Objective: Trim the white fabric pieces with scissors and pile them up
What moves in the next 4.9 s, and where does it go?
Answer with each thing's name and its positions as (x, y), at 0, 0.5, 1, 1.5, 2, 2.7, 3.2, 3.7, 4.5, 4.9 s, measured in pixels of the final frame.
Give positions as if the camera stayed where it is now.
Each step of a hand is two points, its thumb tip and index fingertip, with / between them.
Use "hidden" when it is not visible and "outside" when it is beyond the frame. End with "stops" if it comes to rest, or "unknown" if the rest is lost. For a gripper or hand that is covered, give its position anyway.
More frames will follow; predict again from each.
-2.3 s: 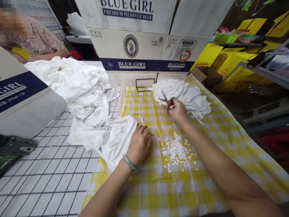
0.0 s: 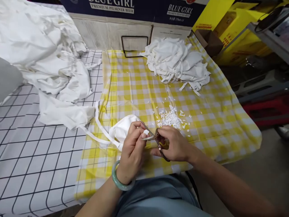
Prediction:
metal scissors with brown handles: (156, 137) (158, 136) (161, 135) (183, 130) (129, 113) (158, 148) (161, 151) (155, 140) (139, 139) (145, 115)
white fabric piece with straps: (124, 129) (128, 129) (131, 128) (139, 127) (124, 142) (131, 148) (134, 152) (137, 150) (120, 152) (127, 150)
left hand: (145, 132)/(148, 143) (151, 132)/(157, 141) (156, 131)/(161, 137) (168, 130)/(170, 141) (96, 157)/(101, 160) (73, 137)/(79, 139) (109, 129)/(114, 130) (81, 137)/(88, 133) (96, 156)/(104, 160) (90, 159)/(91, 166)
right hand: (150, 152)/(161, 144) (153, 148)/(165, 143) (156, 145)/(170, 144) (175, 134)/(180, 138) (128, 122)/(132, 116) (159, 154)/(154, 152) (149, 155)/(155, 153) (145, 148)/(149, 146) (123, 149)/(125, 138) (134, 127)/(142, 121)

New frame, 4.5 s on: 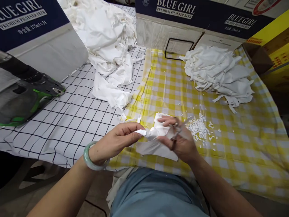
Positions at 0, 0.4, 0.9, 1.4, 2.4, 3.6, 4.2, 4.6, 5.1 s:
metal scissors with brown handles: (177, 133) (185, 114) (176, 108) (167, 121) (183, 136) (194, 139) (214, 142) (169, 123) (281, 52)
white fabric piece with straps: (157, 137) (158, 138) (158, 133) (154, 130) (161, 127) (160, 122) (165, 133) (152, 123) (220, 52)
left hand: (144, 133)/(144, 139) (132, 134)/(129, 141) (122, 132)/(119, 141) (134, 131)/(133, 138) (177, 123)/(179, 132) (198, 128)/(197, 139) (186, 123)/(184, 133) (153, 134)/(159, 120) (206, 88)/(218, 77)
right hand: (159, 136)/(164, 128) (172, 121)/(178, 118) (166, 116)/(173, 114) (153, 125)/(159, 118) (175, 146)/(187, 143) (187, 146)/(198, 149) (199, 146)/(203, 142) (168, 131)/(170, 129) (249, 53)/(269, 52)

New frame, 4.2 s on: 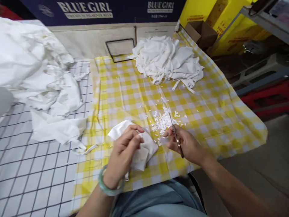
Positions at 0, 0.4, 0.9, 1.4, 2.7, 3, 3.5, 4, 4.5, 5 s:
metal scissors with brown handles: (176, 135) (127, 136) (188, 28) (81, 156) (92, 156) (103, 124) (121, 163) (146, 141) stops
white fabric piece with straps: (135, 143) (123, 135) (156, 41) (152, 49) stops
white fabric piece with straps: (56, 128) (56, 128) (56, 128) (56, 128) (84, 149) (92, 132) (91, 141) (97, 143) stops
left hand: (137, 132)/(139, 144) (116, 154)/(118, 137) (140, 89)/(145, 73) (68, 163)/(68, 159) (93, 194)/(117, 185) (75, 182)/(91, 183) (92, 158)/(105, 163) (131, 139)/(135, 154) (136, 138)/(141, 149) (136, 140)/(144, 147)
right hand: (162, 147)/(168, 138) (129, 145)/(128, 142) (165, 37)/(180, 31) (91, 154)/(85, 154) (95, 159)/(88, 166) (84, 138)/(86, 132) (104, 182)/(118, 169) (139, 158)/(150, 150) (141, 157)/(154, 150) (140, 156)/(155, 150)

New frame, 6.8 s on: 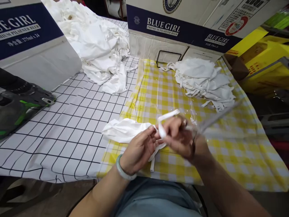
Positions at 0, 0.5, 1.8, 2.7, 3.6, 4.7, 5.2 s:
metal scissors with brown handles: (199, 130) (161, 115) (156, 131) (176, 137) (178, 139) (225, 47) (155, 88)
white fabric piece with straps: (129, 130) (134, 127) (126, 131) (125, 140) (127, 140) (179, 64) (192, 69)
left hand: (155, 126)/(164, 131) (143, 134)/(149, 136) (147, 130)/(155, 135) (172, 130)/(177, 134) (175, 131)/(180, 135) (189, 63)/(190, 48) (151, 87)/(151, 86)
right hand: (163, 140)/(175, 140) (147, 126)/(154, 121) (139, 139)/(145, 135) (169, 147)/(181, 146) (172, 147)/(182, 150) (217, 56)/(217, 57) (153, 96)/(155, 96)

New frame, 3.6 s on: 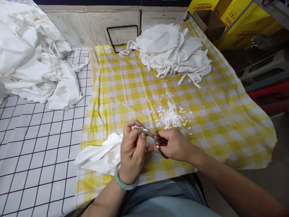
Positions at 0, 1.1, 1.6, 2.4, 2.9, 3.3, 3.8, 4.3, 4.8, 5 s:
metal scissors with brown handles: (154, 136) outside (110, 83) (135, 125) (127, 131) (114, 115) (140, 131) (147, 129) (157, 137) (158, 139)
white fabric piece with straps: (102, 155) (134, 41) (154, 41) stops
white fabric piece with straps: hidden (36, 85) (36, 85) (115, 144) (97, 154) (74, 170) (94, 143) (107, 133) (112, 131) (115, 129)
left hand: (142, 132)/(149, 136) (113, 32)/(102, 1) (101, 84)/(102, 83) (99, 121)/(110, 109) (97, 137)/(100, 140) (95, 164)/(108, 171) (119, 136)/(129, 144) (131, 129)/(144, 137) (143, 132)/(152, 142) (146, 134)/(152, 142)
right hand: (147, 149)/(161, 147) (151, 3)/(157, 8) (110, 95)/(114, 94) (125, 138)/(134, 128) (112, 136)/(122, 129) (101, 142)/(110, 127) (126, 151)/(137, 138) (131, 141)/(139, 136) (152, 151)/(163, 145) (152, 153)/(164, 146)

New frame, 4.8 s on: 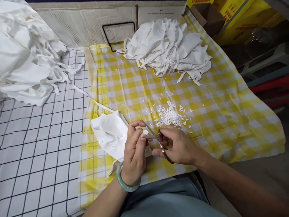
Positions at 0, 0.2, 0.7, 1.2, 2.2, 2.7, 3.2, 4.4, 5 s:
metal scissors with brown handles: (158, 137) (158, 139) (157, 137) (165, 136) (116, 112) (76, 121) (147, 139) (176, 122) (171, 18)
white fabric piece with straps: (111, 134) (114, 132) (116, 131) (122, 131) (112, 148) (79, 182) (98, 151) (120, 142) outside
left hand: (143, 133)/(152, 142) (146, 135)/(153, 143) (148, 135)/(154, 142) (155, 131)/(161, 139) (92, 116)/(94, 118) (32, 155)/(56, 159) (128, 137)/(136, 145) (145, 132)/(147, 142) (131, 47)/(128, 20)
right hand: (152, 152)/(164, 145) (153, 153)/(165, 146) (154, 150)/(167, 146) (160, 145)/(175, 144) (109, 124)/(117, 116) (59, 149)/(82, 139) (140, 158)/(154, 146) (167, 130)/(174, 130) (155, 49)/(166, 39)

